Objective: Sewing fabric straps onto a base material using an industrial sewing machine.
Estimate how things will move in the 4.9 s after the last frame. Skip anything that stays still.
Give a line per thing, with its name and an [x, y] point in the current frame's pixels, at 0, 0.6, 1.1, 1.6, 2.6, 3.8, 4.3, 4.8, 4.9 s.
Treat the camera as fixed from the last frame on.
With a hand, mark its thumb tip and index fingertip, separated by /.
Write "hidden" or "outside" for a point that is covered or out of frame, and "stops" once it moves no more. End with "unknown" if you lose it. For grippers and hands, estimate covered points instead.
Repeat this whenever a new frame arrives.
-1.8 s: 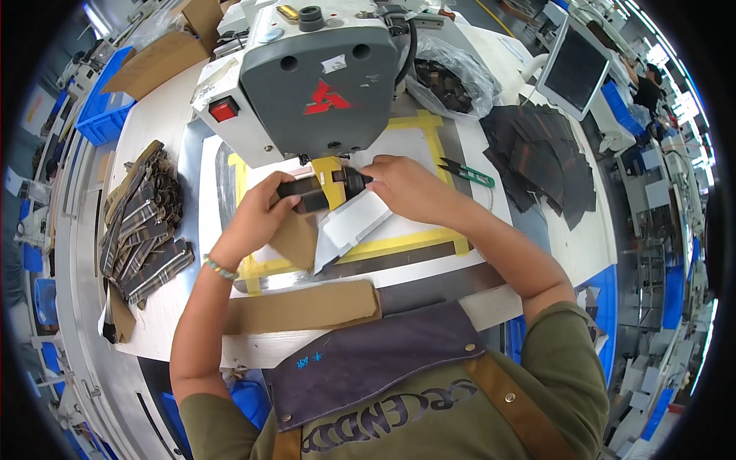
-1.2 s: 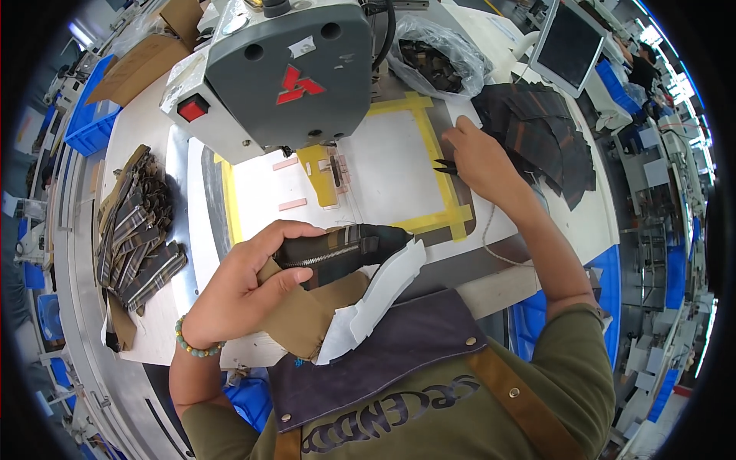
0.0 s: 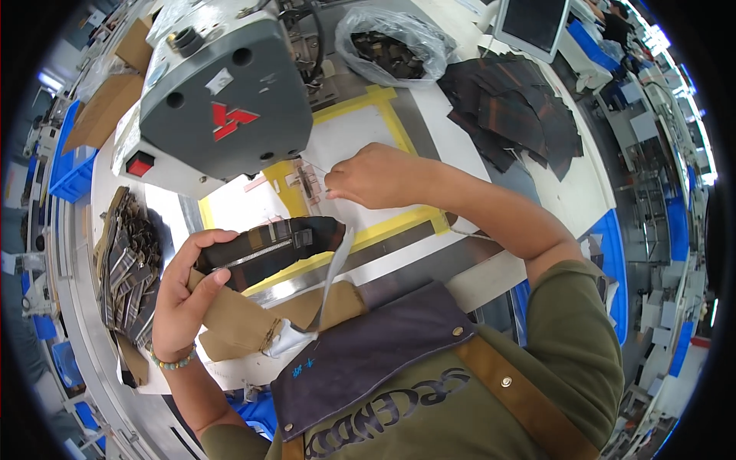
sewn zipper assembly with tan and white lining: [270, 270] [519, 196] hidden hidden hidden hidden hidden hidden hidden
stack of tan fabric strips: [316, 308] [316, 308] [280, 293] stops
tan fabric strip: hidden hidden hidden [290, 269] [281, 267] [285, 264] [285, 263] [133, 278] [172, 286]
left hand: [226, 275]/[229, 241] [322, 316]/[287, 225] [308, 307]/[274, 258] [311, 278]/[291, 243] [304, 264]/[295, 248] [300, 263]/[296, 251] [299, 260]/[294, 250] [109, 276]/[114, 269] [176, 255]/[183, 252]
right hand: [339, 201]/[346, 189] [550, 195]/[532, 155] [571, 209]/[575, 177] [328, 259]/[316, 238] [323, 255]/[322, 246] [323, 255]/[321, 247] [322, 258]/[323, 248] [348, 222]/[328, 186] [339, 221]/[317, 185]

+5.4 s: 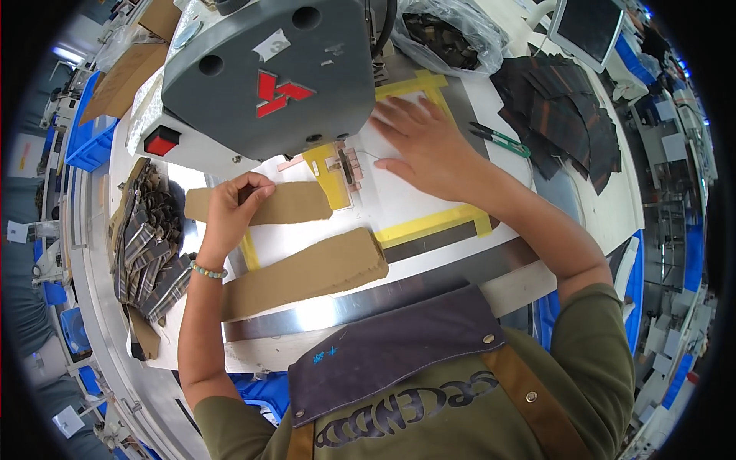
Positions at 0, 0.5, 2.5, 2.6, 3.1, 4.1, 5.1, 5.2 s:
tan fabric strip: [260, 204] [272, 189] [273, 194] stops
plaid zipper panel: hidden hidden hidden hidden [170, 285] [324, 317] [239, 238] [236, 229]
left hand: [271, 188]/[271, 189] [287, 168]/[283, 168] [261, 201]/[262, 175] [281, 225]/[282, 186] [190, 273]/[179, 252] [325, 317]/[311, 306] [220, 229]/[217, 228] [221, 220]/[219, 219]
right hand: [381, 165]/[375, 116] [399, 167]/[385, 122] [377, 207]/[354, 183] [379, 208]/[356, 183] [391, 200]/[362, 170] [378, 317]/[365, 297] [379, 175]/[380, 169] [375, 181]/[372, 171]

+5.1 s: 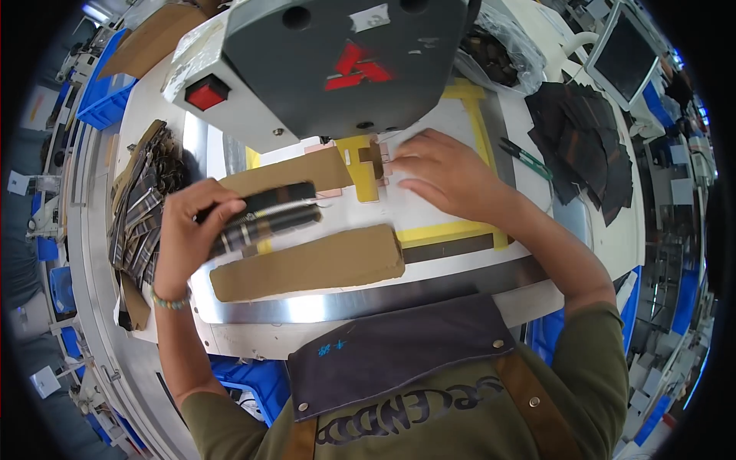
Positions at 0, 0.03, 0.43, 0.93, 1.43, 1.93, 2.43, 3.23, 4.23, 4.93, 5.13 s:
plaid zipper panel: [255, 216] [253, 207] [296, 174] [296, 177] [304, 175] [303, 179] [308, 179] [303, 176] stops
left hand: [237, 204]/[234, 203] [239, 195]/[236, 194] [283, 160]/[281, 150] [303, 165]/[298, 152] [342, 230]/[333, 174] [334, 221]/[335, 181] [331, 222]/[331, 178] [333, 223]/[329, 174] stops
right hand: [408, 175]/[410, 168] [404, 180]/[401, 169] [397, 198]/[381, 180] [402, 195]/[387, 174] [402, 197]/[384, 174] unknown

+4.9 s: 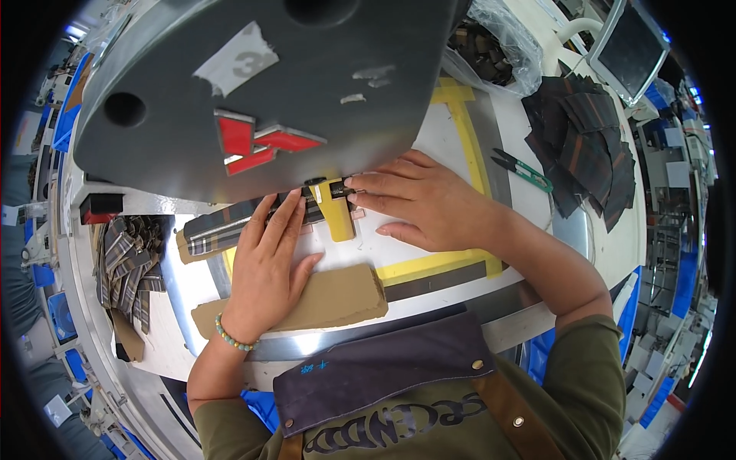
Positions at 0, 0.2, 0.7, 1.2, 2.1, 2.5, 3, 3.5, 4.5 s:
plaid zipper panel: [265, 216] [264, 217] [264, 217] [260, 217] [261, 217] [262, 216] [260, 218] [252, 232] [252, 232]
small dark fabric tab: hidden hidden hidden hidden hidden hidden hidden [437, 159] [360, 218]
left hand: [307, 258]/[297, 203] [306, 257]/[295, 202] [305, 257]/[298, 205] [308, 257]/[300, 206] [308, 258]/[300, 207] [308, 257]/[301, 205] [306, 253]/[299, 203] [325, 261]/[325, 221] [324, 257]/[321, 237]
right hand: [381, 230]/[358, 201] [389, 206]/[370, 176] [384, 229]/[363, 202] [382, 228]/[362, 201] [381, 227]/[365, 203] [383, 222]/[358, 199] [488, 69]/[476, 53] [445, 148]/[435, 138] [382, 228]/[379, 222]

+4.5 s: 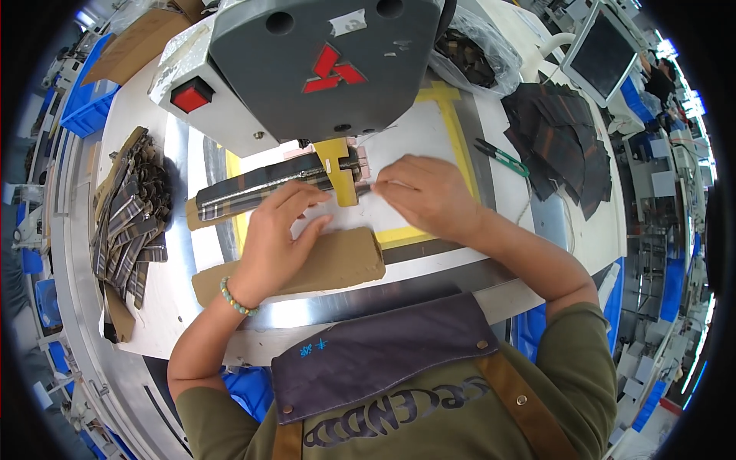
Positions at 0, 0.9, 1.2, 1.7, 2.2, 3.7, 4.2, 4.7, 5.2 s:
plaid zipper panel: [276, 185] [271, 183] [271, 184] [271, 183] [271, 184] [273, 166] [282, 174] [281, 178] [280, 181]
small dark fabric tab: [362, 189] [349, 161] [352, 163] [352, 162] [353, 163] [362, 155] stops
dark fabric strip with red stripes: hidden hidden hidden hidden hidden hidden hidden [557, 133] [513, 147]
left hand: [329, 222]/[328, 203] [334, 215]/[340, 168] [334, 213]/[341, 168] [338, 215]/[336, 169] [337, 215]/[338, 169] [334, 187]/[339, 147] [319, 215]/[329, 168] [330, 226]/[339, 188] [383, 215]/[393, 191]
right hand: [381, 197]/[379, 191] [370, 184]/[360, 174] [382, 183]/[364, 164] [375, 190]/[358, 170] [376, 185]/[363, 159] [377, 156]/[370, 121] [448, 148]/[441, 114] [545, 120]/[551, 110] [501, 143]/[507, 144]

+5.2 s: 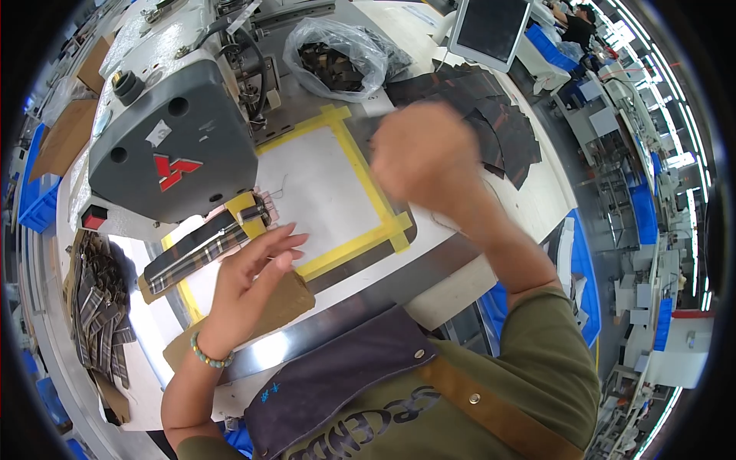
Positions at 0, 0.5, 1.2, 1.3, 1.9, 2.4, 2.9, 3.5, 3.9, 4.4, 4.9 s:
plaid zipper panel: [205, 246] [205, 246] [205, 246] [205, 247] [204, 248] [205, 244] [202, 243] [195, 228] [192, 226] [198, 237] [204, 246]
dark fabric strip with red stripes: [413, 148] [337, 201] [342, 179] [342, 178] [342, 173] [344, 170] [345, 166] [339, 148] [335, 144] [334, 159] [344, 169]
left hand: [288, 258]/[296, 232] [287, 259]/[299, 251] [273, 253]/[266, 215] [275, 253]/[267, 215] [269, 258]/[262, 215] [263, 255]/[261, 217] [236, 246]/[248, 214] [225, 232]/[238, 203] [219, 208]/[216, 205] [230, 209]/[226, 205] [250, 211]/[245, 218]
right hand: [388, 153]/[393, 152] [305, 239]/[305, 224] [282, 185]/[289, 182] [281, 185]/[289, 182] [315, 210]/[287, 221] [309, 213]/[283, 218] [304, 213]/[280, 215] [295, 194]/[273, 195] [292, 182]/[277, 174] [297, 228]/[267, 218] [298, 217]/[277, 209]

